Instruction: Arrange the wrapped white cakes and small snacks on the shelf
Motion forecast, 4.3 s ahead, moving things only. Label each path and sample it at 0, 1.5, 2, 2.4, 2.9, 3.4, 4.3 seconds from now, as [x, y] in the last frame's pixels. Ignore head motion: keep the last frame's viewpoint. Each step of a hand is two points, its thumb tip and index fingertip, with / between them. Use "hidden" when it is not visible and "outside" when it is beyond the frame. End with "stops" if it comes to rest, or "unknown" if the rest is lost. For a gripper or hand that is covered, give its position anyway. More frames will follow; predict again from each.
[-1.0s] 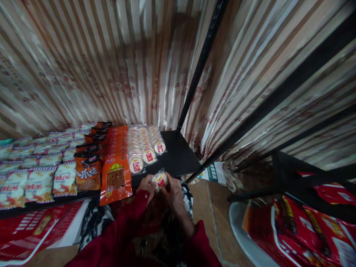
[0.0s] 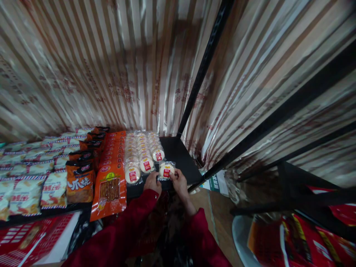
wrapped round white cake with red label: [166, 171] [159, 158] stops
left hand: [156, 183]/[158, 174] [152, 180]/[154, 171] [147, 174]/[146, 163] stops
right hand: [171, 172]/[171, 171] [161, 155]/[167, 150] [159, 153]/[163, 148] [158, 153]/[162, 149] [157, 153]/[162, 148] [160, 154]/[165, 150] [161, 160]/[166, 153]

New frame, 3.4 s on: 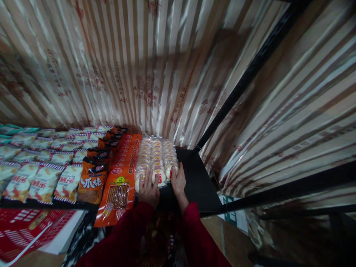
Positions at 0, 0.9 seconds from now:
right hand: [175, 168]/[181, 163] [176, 175]/[182, 168]

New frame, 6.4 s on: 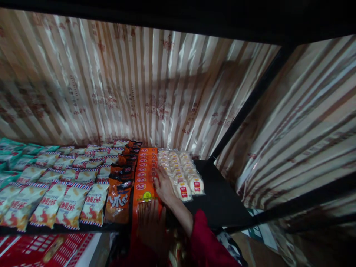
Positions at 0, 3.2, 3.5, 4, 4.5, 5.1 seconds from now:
left hand: [170, 232]/[166, 211] [161, 217]/[159, 207] [163, 210]/[162, 200] [162, 205]/[160, 191] [185, 202]/[183, 187] [185, 191]/[180, 177]
right hand: [157, 178]/[154, 168] [145, 169]/[148, 163] [145, 170]/[148, 162] [160, 160]/[159, 152] [184, 166]/[182, 160] [171, 161]/[169, 155]

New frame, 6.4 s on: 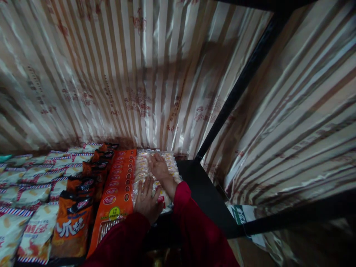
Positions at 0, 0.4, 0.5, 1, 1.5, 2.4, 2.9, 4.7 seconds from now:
left hand: [164, 202]/[161, 187] [169, 207]/[169, 190] [177, 214]/[181, 196] [179, 210]/[183, 194] [177, 208]/[182, 194] [178, 210]/[183, 194] [182, 229]/[181, 207] [175, 207]/[176, 191]
right hand: [151, 161]/[150, 156] [177, 159]/[175, 156] [181, 161]/[179, 157] [175, 161]/[174, 156] [173, 163]/[172, 158] [188, 169]/[185, 163] [190, 192]/[187, 183] unknown

